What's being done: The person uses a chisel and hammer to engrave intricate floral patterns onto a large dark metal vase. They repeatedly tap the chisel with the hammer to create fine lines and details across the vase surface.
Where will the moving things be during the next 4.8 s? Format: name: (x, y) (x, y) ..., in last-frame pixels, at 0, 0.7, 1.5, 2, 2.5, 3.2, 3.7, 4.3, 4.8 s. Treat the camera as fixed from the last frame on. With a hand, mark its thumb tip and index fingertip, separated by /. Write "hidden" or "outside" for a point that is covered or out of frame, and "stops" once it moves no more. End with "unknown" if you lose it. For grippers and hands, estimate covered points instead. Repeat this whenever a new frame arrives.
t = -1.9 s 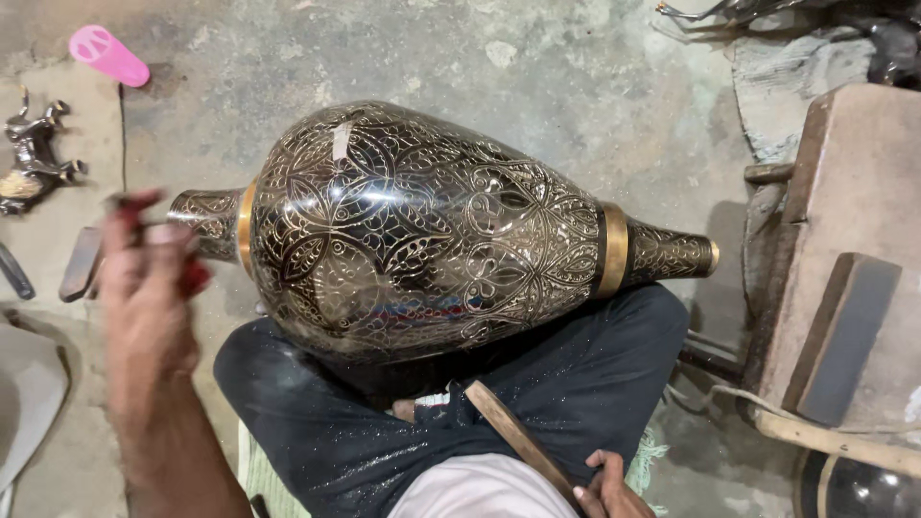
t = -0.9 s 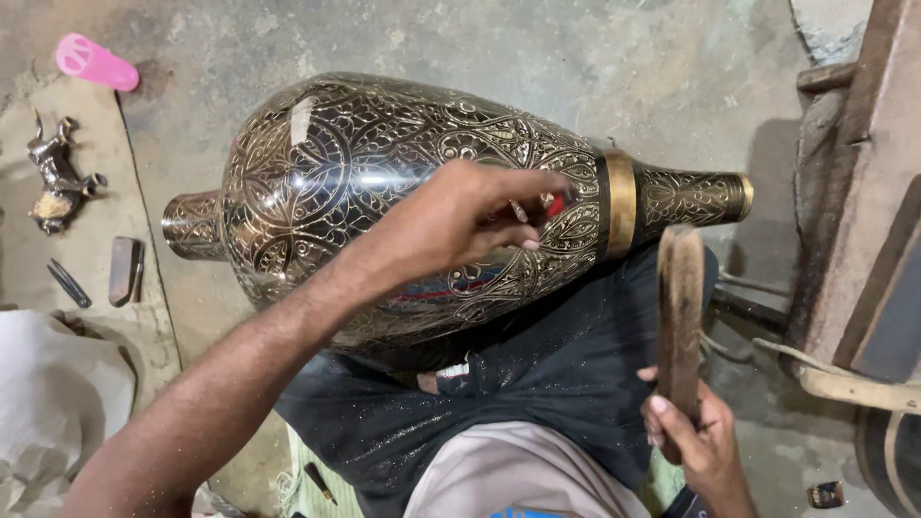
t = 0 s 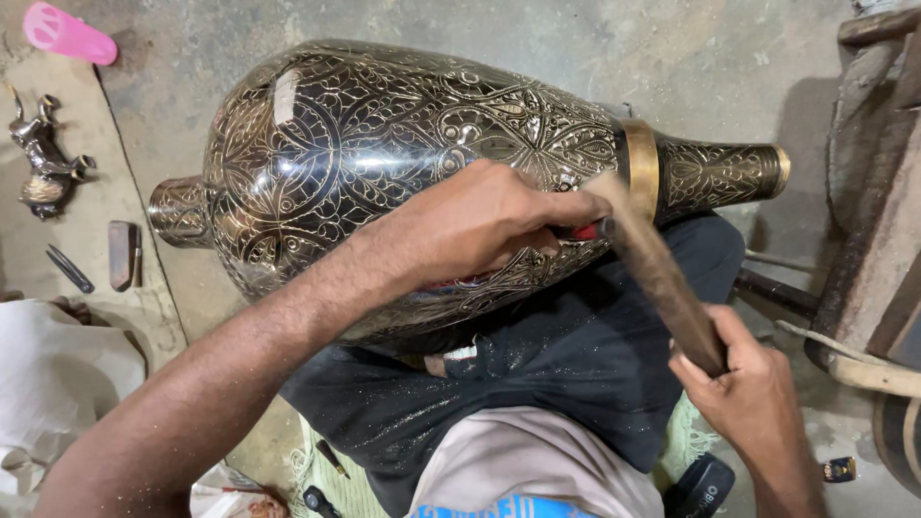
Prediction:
wooden mallet stick: (658, 276) (668, 279) (772, 252) (664, 266) (644, 254) (644, 253) (645, 242) (787, 260) (780, 272)
left hand: (556, 233)/(601, 213) (559, 238)/(596, 211) (557, 236)/(592, 212) (554, 238)/(585, 208) stops
right hand: (671, 353)/(690, 317) (676, 349)/(697, 316) (685, 326)/(702, 323) (665, 331)/(686, 313) (662, 326)/(681, 307) (650, 328)/(673, 312) (655, 323)/(671, 304) (660, 301)/(686, 300) (657, 310)/(681, 307)

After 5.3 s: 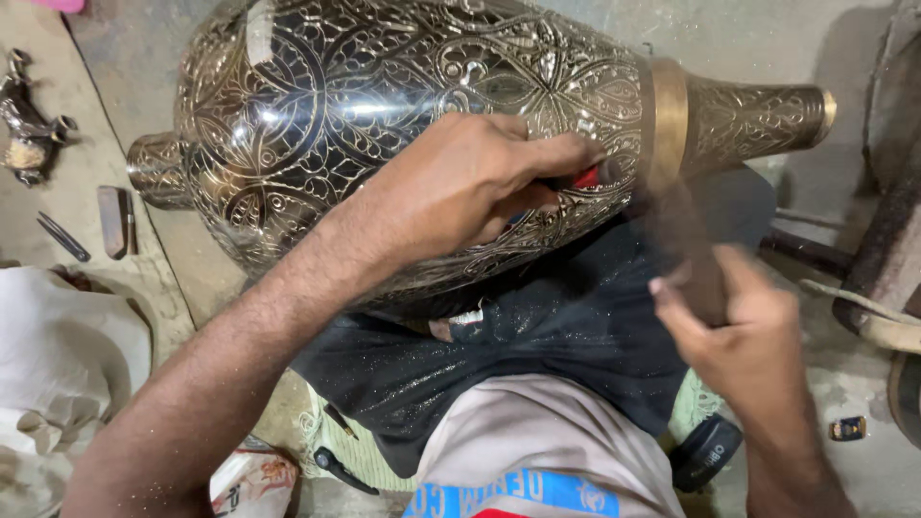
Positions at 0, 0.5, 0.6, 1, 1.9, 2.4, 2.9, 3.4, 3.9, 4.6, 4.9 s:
wooden mallet stick: (684, 230) (803, 157) (684, 199) (812, 171) (796, 177) (736, 191) (644, 179) (652, 176) (703, 188) (813, 213) (639, 176)
short red chisel: (587, 177) (586, 173) (585, 167) (583, 175) (580, 171) (584, 165) (571, 173) (571, 168) (571, 177) (575, 164) (569, 171)
left hand: (556, 197)/(588, 158) (557, 189)/(588, 148) (562, 191)/(589, 152) (552, 200)/(583, 162) (549, 196)/(577, 157) (552, 184)/(582, 151) (546, 190)/(577, 153) (542, 182)/(569, 156) (547, 192)/(579, 155) (546, 191)/(573, 154) (545, 189)/(572, 152)
right hand: (662, 293)/(684, 284) (680, 283)/(711, 251) (676, 276)/(706, 257) (673, 266)/(702, 252) (661, 273)/(688, 260) (659, 274)/(681, 271) (658, 276)/(684, 258) (656, 274)/(677, 253) (655, 270)/(678, 261) (678, 263)/(705, 253) (652, 270)/(674, 257)

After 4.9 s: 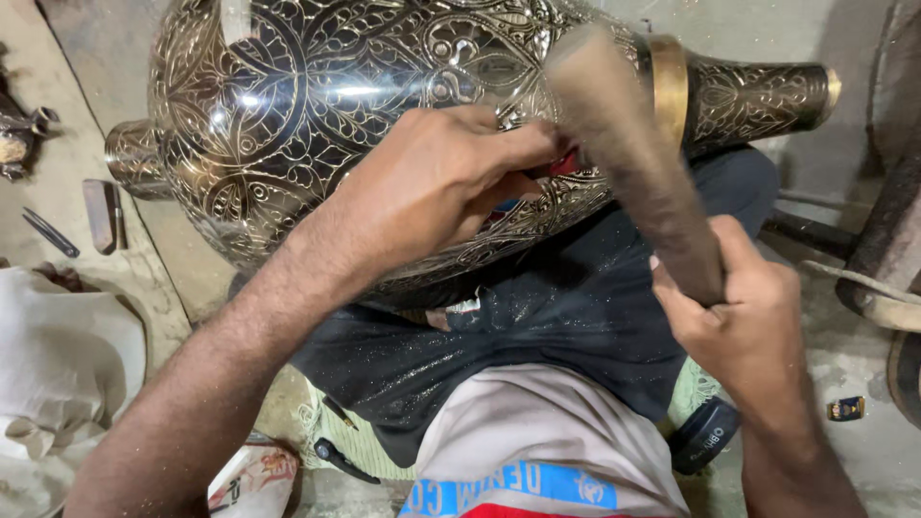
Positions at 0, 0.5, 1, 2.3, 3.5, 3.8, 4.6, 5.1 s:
wooden mallet stick: (638, 165) (658, 161) (718, 181) (834, 205) (699, 145) (809, 178) (715, 205) (792, 186)
short red chisel: (564, 161) (563, 162) (564, 166) (556, 160) (481, 155) (40, 361) (342, 410) (368, 428)
long dark tapered chisel: (338, 411) (338, 411) (338, 411) (338, 411) (338, 411) (338, 411) (338, 411) (314, 428)
left hand: (538, 181)/(567, 142) (537, 178)/(563, 147) (533, 179)/(564, 143) (525, 187)/(552, 145) (463, 165)/(493, 128) (104, 342)/(36, 346) (353, 409)/(336, 406) (308, 429)/(294, 431)
right hand: (651, 264)/(673, 250) (659, 266)/(680, 254) (659, 261)/(686, 248) (678, 257)/(714, 247) (686, 245)/(703, 242) (710, 214)/(730, 209) (718, 159)/(722, 176) (707, 210)/(740, 199)

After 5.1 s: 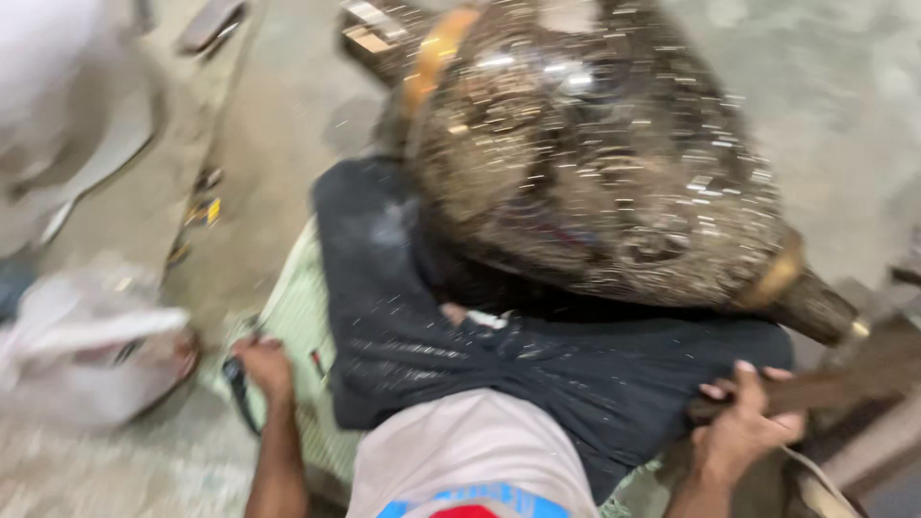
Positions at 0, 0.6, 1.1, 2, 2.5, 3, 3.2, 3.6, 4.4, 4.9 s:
wooden mallet stick: (813, 388) (636, 341) (799, 333) (795, 286) (804, 270) (751, 247) (716, 212) (838, 300) (857, 277) (816, 266)
long dark tapered chisel: (255, 331) (344, 143) (745, 194) (670, 223) (667, 223) (657, 221) (655, 222) (629, 158) (604, 163) (609, 173)
left hand: (262, 328)/(249, 321) (405, 177)/(385, 119) (791, 236)/(854, 151) (710, 250)/(750, 216) (714, 251)/(744, 222) (712, 240)/(739, 215) (712, 245)/(727, 237) (706, 230)/(699, 171) (690, 226)/(672, 157) (688, 231)/(687, 181)
right hand: (741, 369)/(769, 376) (621, 417)/(634, 388) (745, 406)/(756, 386) (824, 382)/(851, 359) (859, 357)/(883, 340) (835, 357)/(863, 342) (829, 356)/(859, 345) (830, 360)/(862, 350) (848, 366)/(891, 341) (827, 365)/(856, 347)

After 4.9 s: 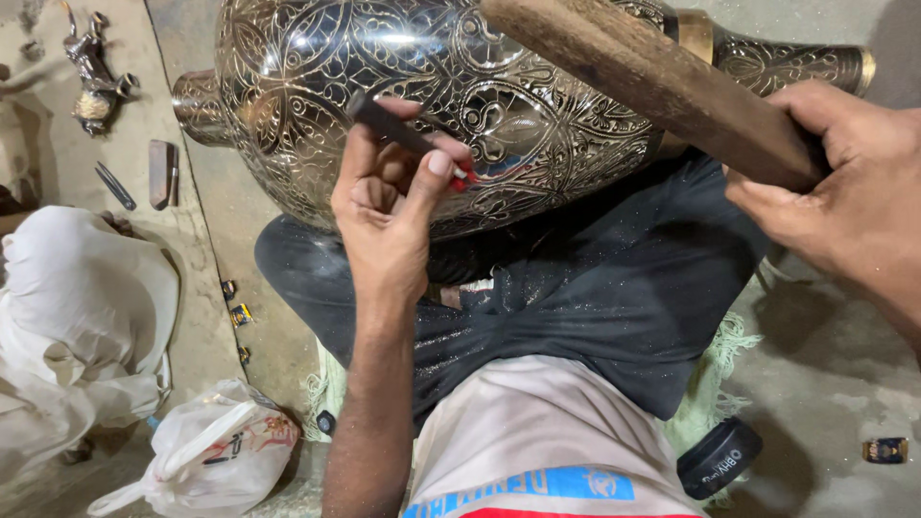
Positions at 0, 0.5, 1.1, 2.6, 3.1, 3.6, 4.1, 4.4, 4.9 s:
wooden mallet stick: (655, 83) (668, 104) (690, 101) (709, 117) (599, 97) (746, 96) (659, 80) (584, 128) (635, 63)
long dark tapered chisel: (403, 132) (482, 128) (488, 125) (486, 116) (498, 125) (504, 124) (508, 128) (496, 124) (475, 117)
left hand: (444, 151)/(410, 108) (499, 142)/(477, 98) (502, 135)/(486, 99) (502, 134)/(487, 91) (506, 135)/(497, 98) (513, 141)/(505, 105) (504, 151)/(510, 124) (480, 168)/(504, 141) (492, 145)/(474, 105)
right hand: (735, 178)/(750, 140) (712, 181)/(727, 145) (749, 151)/(754, 108) (724, 177)/(718, 144) (750, 176)/(721, 137) (730, 154)/(726, 87) (757, 154)/(743, 104) (743, 150)/(734, 94) (766, 129)/(764, 73)

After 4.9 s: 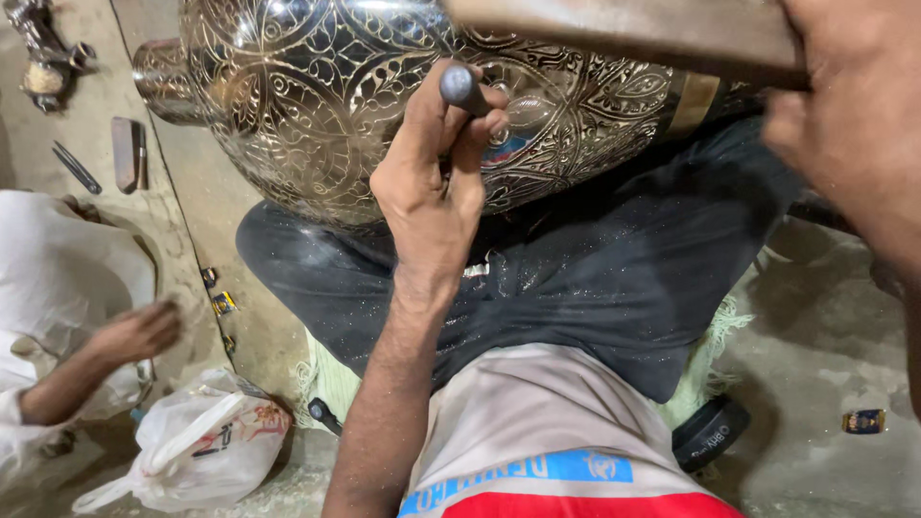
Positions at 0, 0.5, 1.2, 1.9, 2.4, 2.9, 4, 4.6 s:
wooden mallet stick: (633, 29) (550, 42) (712, 59) (768, 52) (871, 61) outside outside outside
long dark tapered chisel: (462, 89) (457, 87) (490, 100) (172, 164) (372, 31) (384, 40) hidden (366, 46)
large engraved metal vase: (424, 79) (424, 79) (424, 79) (415, 89) (345, 50) stops
left hand: (481, 120)/(461, 75) (488, 115)/(459, 74) (495, 127)/(483, 88) (223, 132)/(170, 128) (400, 77)/(355, 1) (400, 77)/outside (402, 62)/(364, 19) (400, 63)/(362, 23)
right hand: (770, 100)/(771, 39) (756, 134)/(753, 71) (770, 136)/(757, 71) (748, 139)/(773, 121) (749, 207)/(760, 177) (730, 25)/outside outside outside

